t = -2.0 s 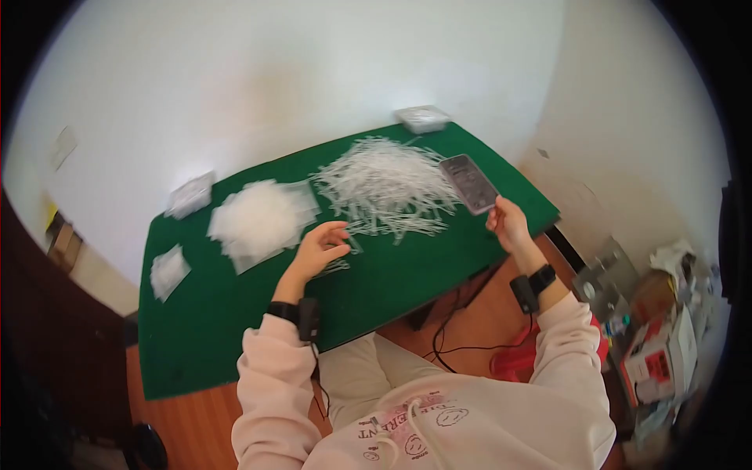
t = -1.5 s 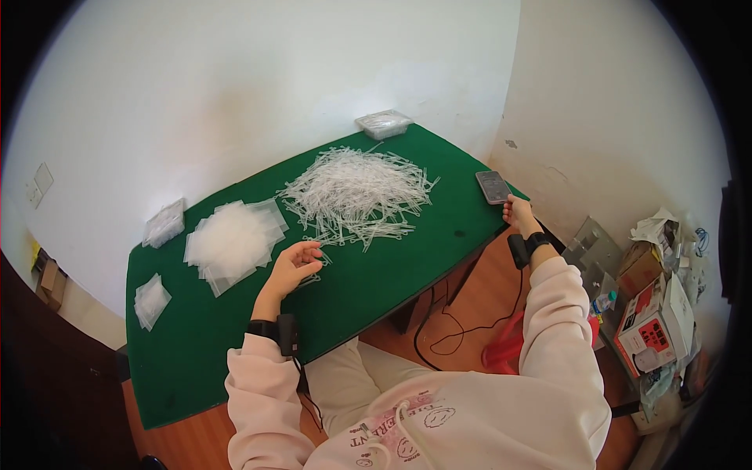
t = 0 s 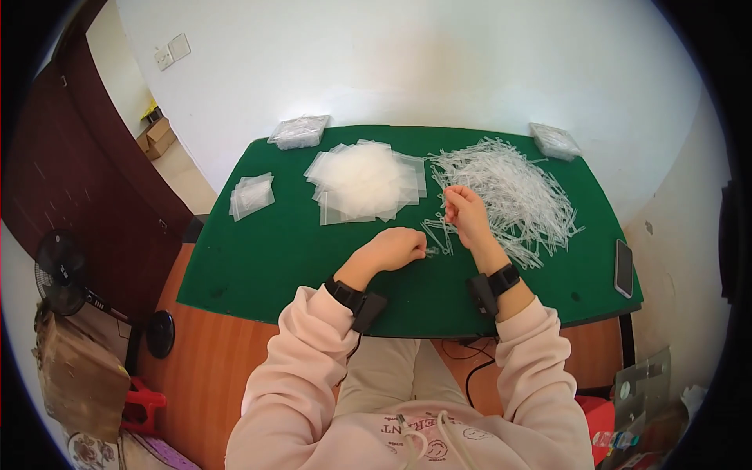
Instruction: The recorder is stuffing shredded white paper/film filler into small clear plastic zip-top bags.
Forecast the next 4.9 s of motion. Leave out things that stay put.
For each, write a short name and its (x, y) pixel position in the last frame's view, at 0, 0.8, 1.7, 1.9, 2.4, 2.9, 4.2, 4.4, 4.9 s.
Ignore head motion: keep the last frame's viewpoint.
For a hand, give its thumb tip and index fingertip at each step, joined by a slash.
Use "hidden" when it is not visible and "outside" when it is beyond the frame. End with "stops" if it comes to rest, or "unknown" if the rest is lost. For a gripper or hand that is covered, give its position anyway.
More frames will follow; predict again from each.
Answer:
bunch of clear plastic sticks: hidden (422, 212) (476, 197) (469, 199) (469, 199) (474, 202) (443, 209) (443, 208) (459, 207)
left hand: (419, 256)/(416, 251) (421, 214)/(430, 216) (425, 240)/(426, 227) (422, 244)/(424, 234) (459, 164)/(452, 173) (474, 209)/(459, 208) (437, 219)/(437, 207) (438, 212)/(435, 202) (453, 218)/(443, 214)
right hand: (447, 191)/(446, 193) (425, 204)/(412, 200) (489, 179)/(478, 178) (479, 182)/(469, 182) (475, 183)/(463, 186) (488, 181)/(478, 181) (444, 198)/(433, 209) (445, 199)/(436, 209) (457, 190)/(449, 198)

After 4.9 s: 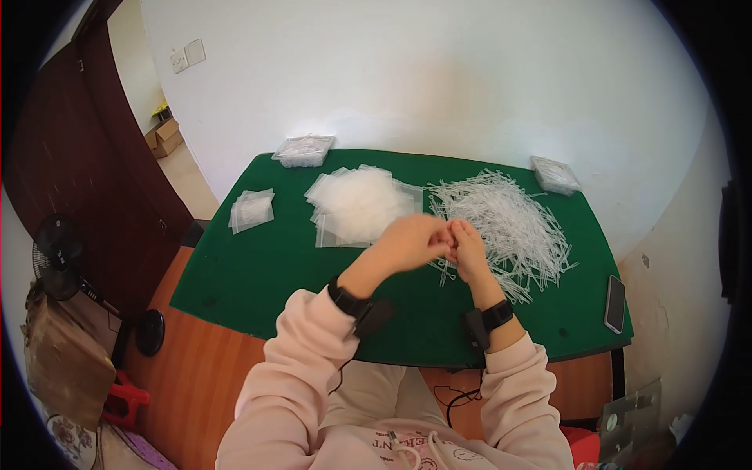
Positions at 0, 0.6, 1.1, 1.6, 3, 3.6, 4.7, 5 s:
bunch of clear plastic sticks: (454, 239) (451, 235) (448, 236) (456, 231) (476, 228) (483, 229) (494, 226) (491, 226)
left hand: (446, 251)/(437, 245) (319, 442)/(322, 455) (327, 450)/(324, 453) (318, 434)/(320, 422) (446, 265)/(434, 257) (454, 206)/(450, 214) (431, 265)/(434, 254) (429, 266)/(428, 259)
right hand: (453, 221)/(444, 228) (454, 216)/(445, 222) (453, 217)/(444, 224) (461, 214)/(452, 219) (485, 210)/(474, 213) (495, 214)/(483, 215) (504, 212)/(494, 210) (502, 211)/(492, 211)

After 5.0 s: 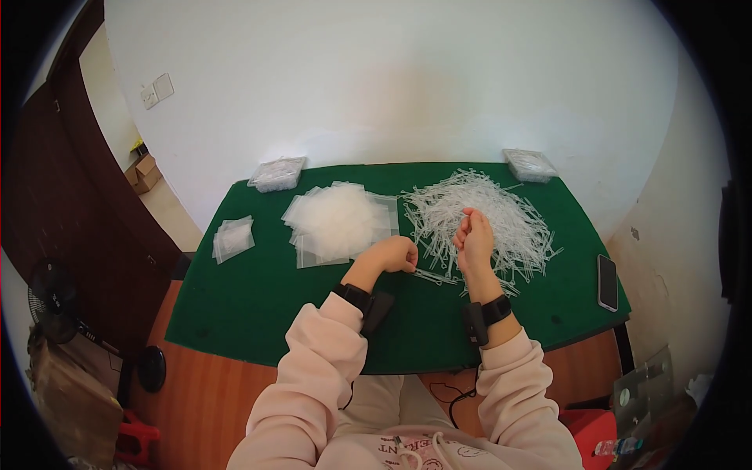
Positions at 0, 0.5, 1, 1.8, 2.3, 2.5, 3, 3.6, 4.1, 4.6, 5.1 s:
bunch of clear plastic sticks: (466, 226) (421, 239) (439, 234) (444, 231) (413, 242) (417, 236) (456, 228) (447, 231) (446, 232) (438, 232) (471, 230)
left hand: (410, 273)/(409, 266) (414, 230)/(417, 230) (424, 246)/(422, 237) (415, 255)/(413, 252) (407, 240)/(409, 236) (414, 233)/(415, 224) (417, 289)/(419, 276) (411, 235)/(410, 231) (417, 212)/(417, 206) (438, 234)/(433, 224) (431, 255)/(422, 245)
right hand: (476, 210)/(465, 211) (426, 228)/(418, 236) (447, 217)/(436, 222) (447, 217)/(438, 220) (413, 235)/(404, 242) (419, 233)/(410, 238) (464, 212)/(455, 212) (455, 214)/(445, 217) (453, 215)/(445, 219) (444, 219)/(439, 223) (490, 209)/(482, 214)

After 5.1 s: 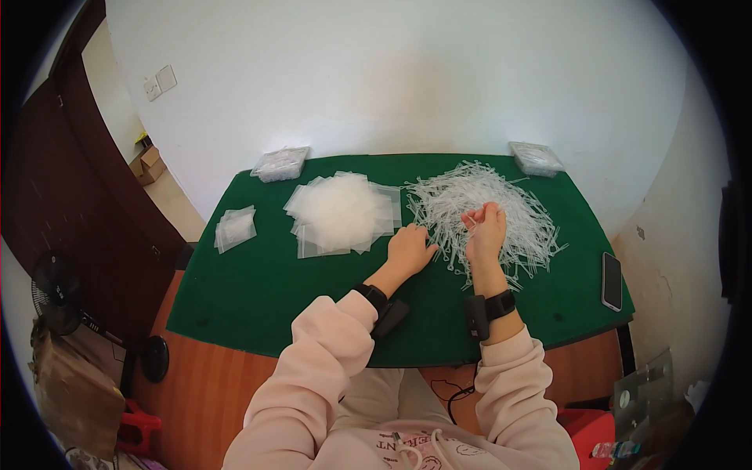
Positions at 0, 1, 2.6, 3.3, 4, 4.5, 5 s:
bunch of clear plastic sticks: (474, 222) (442, 228) (405, 257) (422, 262) (426, 245) (410, 255) (412, 256)
small clear zip-top bag: hidden hidden (321, 238) (302, 211) (403, 311) (395, 301) (399, 309)
left hand: (434, 247)/(425, 237) (440, 232)/(437, 233) (314, 242)/(297, 240) (300, 216)/(297, 216) (395, 281)/(395, 287) (393, 284)/(394, 282) (395, 296)/(398, 292)
right hand: (494, 202)/(485, 206) (441, 212)/(437, 217) (395, 248)/(396, 252) (414, 244)/(423, 251) (428, 223)/(426, 234) (408, 233)/(409, 244) (409, 237)/(409, 248)

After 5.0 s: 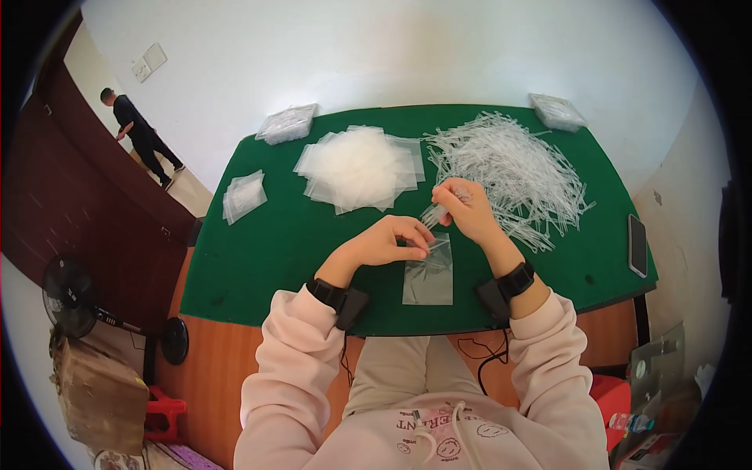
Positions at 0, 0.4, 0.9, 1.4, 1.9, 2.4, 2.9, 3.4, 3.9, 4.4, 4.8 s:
bunch of clear plastic sticks: (439, 211) (433, 238) (416, 238) (408, 224) (410, 205) (419, 214) (414, 240) (409, 249) (412, 253) (414, 247) (419, 243)
small clear zip-top bag: (428, 270) (429, 270) (412, 233) (402, 220) (414, 198) (419, 209) (414, 233) (408, 243) (410, 248) (412, 240) (417, 238)
left hand: (423, 257)/(425, 252) (418, 255)/(423, 249) (406, 227)/(405, 222) (399, 209)/(397, 205) (414, 223)/(407, 217) (419, 238)/(416, 237) (404, 209)/(406, 214) (405, 215)/(403, 220) (407, 217)/(403, 217) (396, 215)/(394, 219) (393, 216)/(390, 216)
right hand: (435, 192)/(436, 203) (423, 224)/(427, 225) (433, 195)/(427, 187) (409, 235)/(411, 223) (416, 214)/(417, 209) (418, 215)/(420, 210) (422, 204)/(424, 209) (419, 208)/(421, 214) (415, 215)/(418, 219) (423, 207)/(425, 212) (430, 202)/(431, 198)

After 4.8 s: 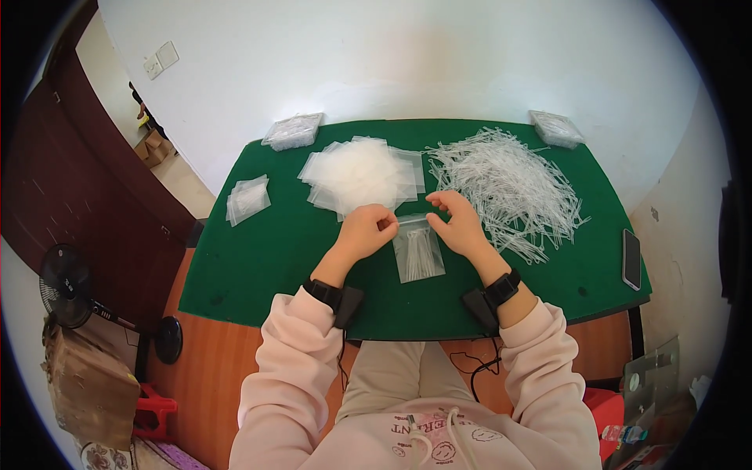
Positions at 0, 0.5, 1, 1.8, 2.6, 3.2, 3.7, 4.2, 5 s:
bunch of clear plastic sticks: (418, 253) (427, 260) (426, 255) (432, 255) (419, 271) (411, 261) (423, 259) (424, 254) (415, 225)
small clear zip-top bag: (417, 248) (427, 254) (426, 249) (429, 251) (418, 265) (413, 253) (424, 254) (424, 249) (413, 222)
left hand: (394, 226)/(392, 226) (406, 230)/(403, 228) (400, 227)/(396, 227) (401, 231)/(413, 224) (413, 239)/(408, 245) (399, 229)/(397, 235) (402, 232)/(400, 229) (400, 229)/(396, 228) (391, 208)/(391, 214)
right hand: (431, 213)/(432, 209) (421, 229)/(422, 226) (433, 221)/(436, 220) (427, 215)/(423, 223) (421, 216)/(419, 228) (423, 218)/(427, 226) (420, 228)/(422, 226) (432, 224)/(436, 223) (430, 209)/(431, 214)

